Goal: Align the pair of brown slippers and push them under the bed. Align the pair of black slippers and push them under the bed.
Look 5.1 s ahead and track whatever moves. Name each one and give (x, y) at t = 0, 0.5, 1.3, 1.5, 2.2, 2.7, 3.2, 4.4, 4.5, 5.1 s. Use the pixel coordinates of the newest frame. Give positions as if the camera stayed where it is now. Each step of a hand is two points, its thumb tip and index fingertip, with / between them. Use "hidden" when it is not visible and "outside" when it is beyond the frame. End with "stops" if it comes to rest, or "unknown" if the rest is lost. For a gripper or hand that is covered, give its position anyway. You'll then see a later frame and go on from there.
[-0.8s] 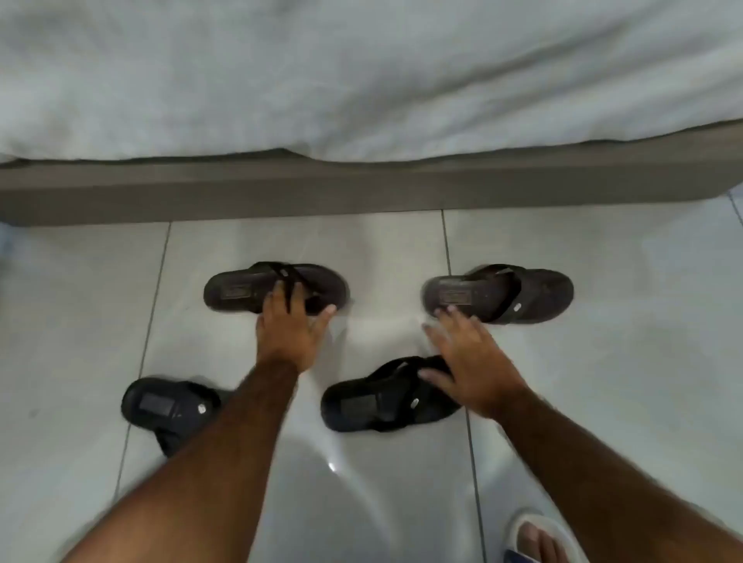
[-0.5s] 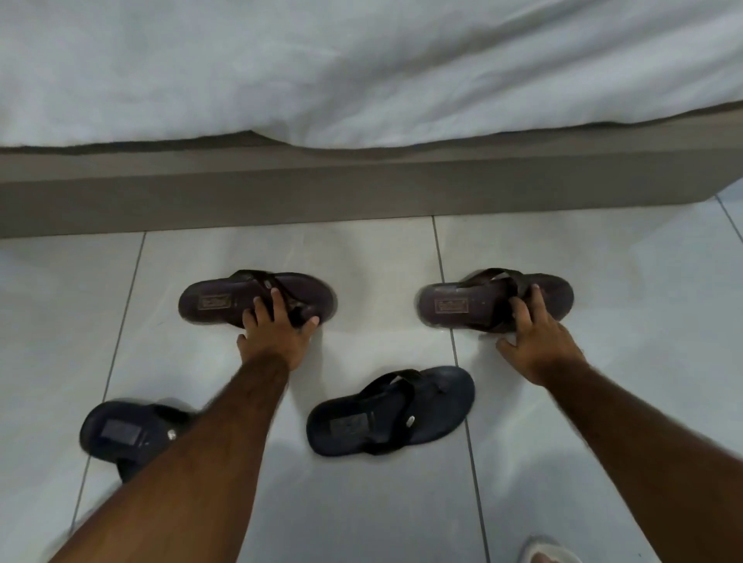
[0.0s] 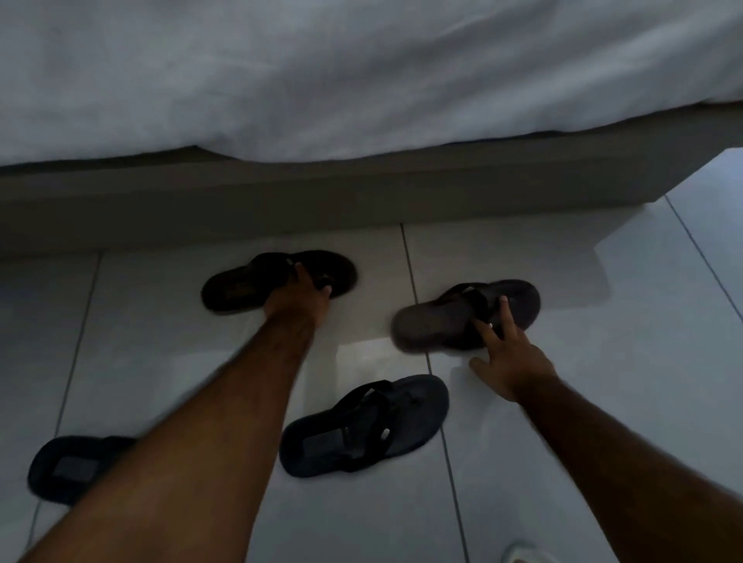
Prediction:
brown slipper: (280, 281) (393, 265) (479, 259) (521, 280) (526, 300) (518, 272) (527, 297) (529, 304) stops
brown slipper: (467, 316) (462, 320) (466, 317) (484, 323) (471, 314) (467, 282) (471, 307) (470, 315) stops
black slipper: (104, 467) (104, 467) (104, 467) (104, 467) (104, 467) (104, 467) (104, 467) (120, 482) (122, 485) (197, 339)
black slipper: (365, 426) (365, 426) (365, 426) (365, 426) (365, 426) (365, 426) (365, 426) (347, 446) (343, 443) (334, 434)
left hand: (327, 285)/(295, 262) (415, 292)/(401, 271) (454, 347)/(418, 312) (477, 300)/(438, 276) (496, 370)/(481, 316) (475, 334)/(476, 273) (473, 361)/(482, 297) (179, 456)/(120, 467) (169, 466)/(116, 480) (241, 345)/(195, 324)
right hand: (466, 360)/(474, 318) (482, 289)/(492, 259) (482, 291)/(484, 270) (509, 317)/(516, 296) (514, 317)/(511, 302) (504, 285)/(502, 277) (504, 320)/(498, 313) (384, 451)/(337, 407) (379, 448)/(332, 406) (356, 451)/(319, 399)

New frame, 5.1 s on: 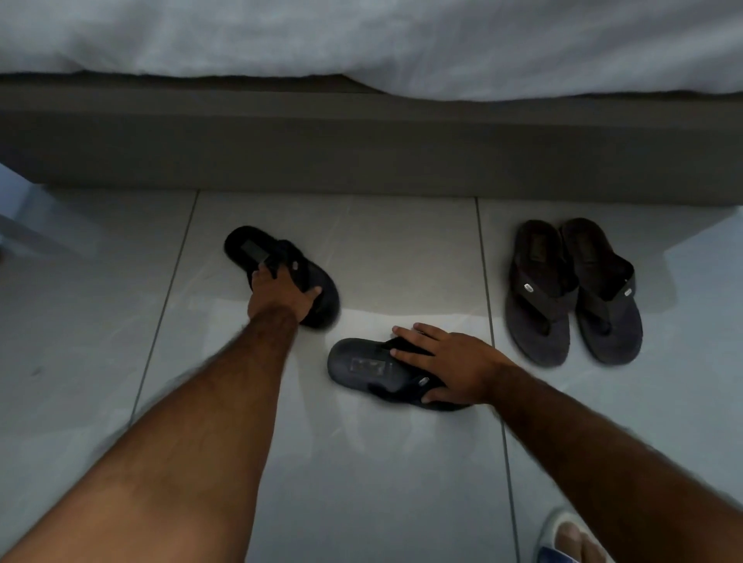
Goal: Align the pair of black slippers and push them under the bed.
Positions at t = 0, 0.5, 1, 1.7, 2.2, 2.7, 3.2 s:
black slipper: (283, 275) (337, 255) (343, 258) (356, 270) (342, 253) (339, 268) (339, 281)
black slipper: (406, 374) (369, 373) (334, 346) (298, 291) (293, 253) (287, 268) (287, 281)
left hand: (320, 287)/(280, 263) (330, 284)/(306, 272) (354, 366)/(335, 335) (313, 291)/(297, 278) (304, 256)/(302, 217) (302, 270)/(303, 229) (302, 283)/(303, 241)
right hand: (419, 396)/(389, 344) (369, 341)/(376, 305) (381, 311)/(381, 273) (363, 319)/(366, 256) (330, 294)/(355, 236) (323, 311)/(354, 254) (322, 325)/(352, 266)

